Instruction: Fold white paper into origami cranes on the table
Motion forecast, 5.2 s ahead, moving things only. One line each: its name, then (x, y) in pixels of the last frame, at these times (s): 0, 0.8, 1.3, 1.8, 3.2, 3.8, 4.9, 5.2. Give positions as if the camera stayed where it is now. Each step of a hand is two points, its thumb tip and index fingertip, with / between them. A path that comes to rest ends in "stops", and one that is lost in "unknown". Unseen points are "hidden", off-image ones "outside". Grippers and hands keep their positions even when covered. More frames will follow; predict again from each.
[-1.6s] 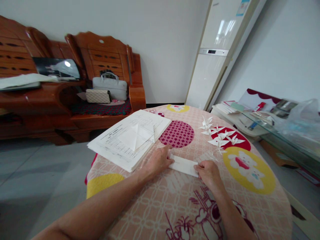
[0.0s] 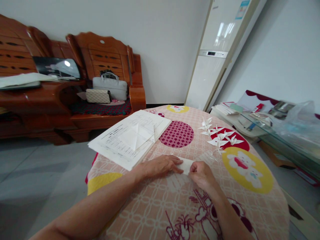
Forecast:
white origami paper: (185, 165) (181, 164) (180, 164) (185, 163) (175, 185) (175, 186) (178, 186) (178, 188)
left hand: (173, 172)/(183, 174) (166, 169)/(174, 175) (172, 156)/(172, 151) (182, 160)/(182, 147) (187, 166)/(184, 168) (188, 166)/(186, 168) (191, 166)/(187, 166) (190, 164)/(187, 165)
right hand: (193, 174)/(191, 175) (189, 172)/(189, 172) (189, 170)/(189, 171) (193, 157)/(195, 155) (187, 165)/(188, 168) (188, 166)/(189, 169) stops

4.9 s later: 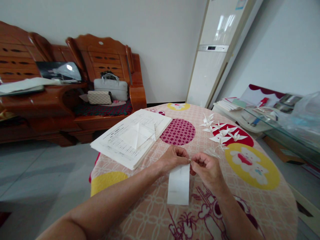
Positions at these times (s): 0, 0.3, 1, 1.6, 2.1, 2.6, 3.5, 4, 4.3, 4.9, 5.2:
white origami paper: (179, 184) (179, 185) (187, 179) (190, 165) (189, 160) (189, 156) (189, 155) (187, 154) (187, 157) (187, 161) (187, 161)
left hand: (192, 163)/(188, 163) (191, 162)/(188, 162) (189, 156)/(186, 158) (187, 151)/(184, 141) (183, 156)/(186, 147) (183, 154)/(187, 150) (173, 139)/(177, 141) (183, 154)/(182, 143) (183, 158)/(182, 147) (180, 158)/(181, 153) (181, 158)/(182, 155)
right hand: (191, 163)/(191, 165) (191, 163)/(191, 165) (205, 156)/(207, 159) (194, 160)/(196, 168) (201, 155)/(199, 159) (202, 155)/(201, 156) (205, 156)/(202, 154) (196, 157)/(195, 150) (195, 158)/(195, 151) (195, 160)/(192, 155) (195, 160)/(192, 157)

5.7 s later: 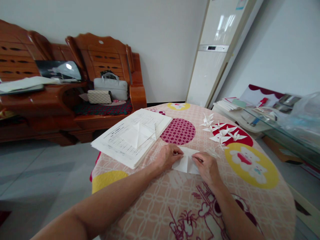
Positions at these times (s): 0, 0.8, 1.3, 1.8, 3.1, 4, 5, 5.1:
left hand: (181, 156)/(183, 156) (180, 155)/(182, 156) (184, 158)/(182, 158) (185, 157)/(182, 158) (188, 157)/(187, 158) (188, 158)/(188, 154) (186, 152)/(184, 156) (186, 152)/(184, 156)

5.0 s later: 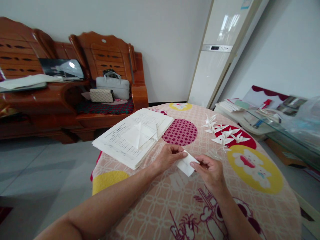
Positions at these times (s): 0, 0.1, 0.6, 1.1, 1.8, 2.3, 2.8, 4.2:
white origami paper: (187, 164) (187, 164) (187, 167) (191, 163) (190, 163) (187, 161) (189, 162) (187, 176)
left hand: (189, 154)/(186, 158) (189, 154)/(186, 158) (189, 156)/(185, 160) (190, 157)/(184, 164) (192, 159)/(189, 164) (190, 158)/(189, 161) (192, 160)/(190, 163) (190, 174)/(188, 174)
right hand: (192, 163)/(191, 163) (193, 161)/(191, 163) (194, 160)/(194, 170) (197, 157)/(197, 164) (194, 158)/(194, 165) (190, 160)/(190, 169) (187, 162)/(185, 169) (188, 164)/(189, 168)

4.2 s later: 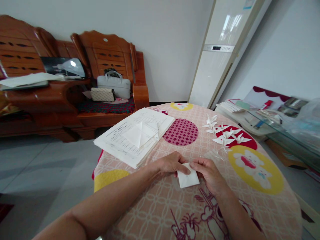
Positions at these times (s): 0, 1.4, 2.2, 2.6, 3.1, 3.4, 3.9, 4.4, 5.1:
white origami paper: (188, 176) (185, 168) (185, 168) (186, 168) stops
left hand: (191, 174)/(189, 174) (175, 165)/(182, 169) (178, 172)/(184, 172) (183, 170)/(184, 171) (186, 168)/(185, 169) stops
right hand: (190, 164)/(190, 168) (193, 175)/(189, 175) (190, 173)/(189, 178) (192, 171)/(190, 175) (194, 173)/(191, 177) (196, 176)/(197, 184) (197, 177)/(195, 185) (197, 177)/(194, 184) (193, 172)/(189, 177)

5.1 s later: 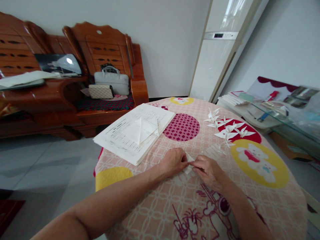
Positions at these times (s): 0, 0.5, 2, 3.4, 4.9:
left hand: (187, 162)/(185, 164) (175, 164)/(178, 163) (177, 160)/(176, 161) (175, 161)/(180, 162) (176, 162)/(186, 164)

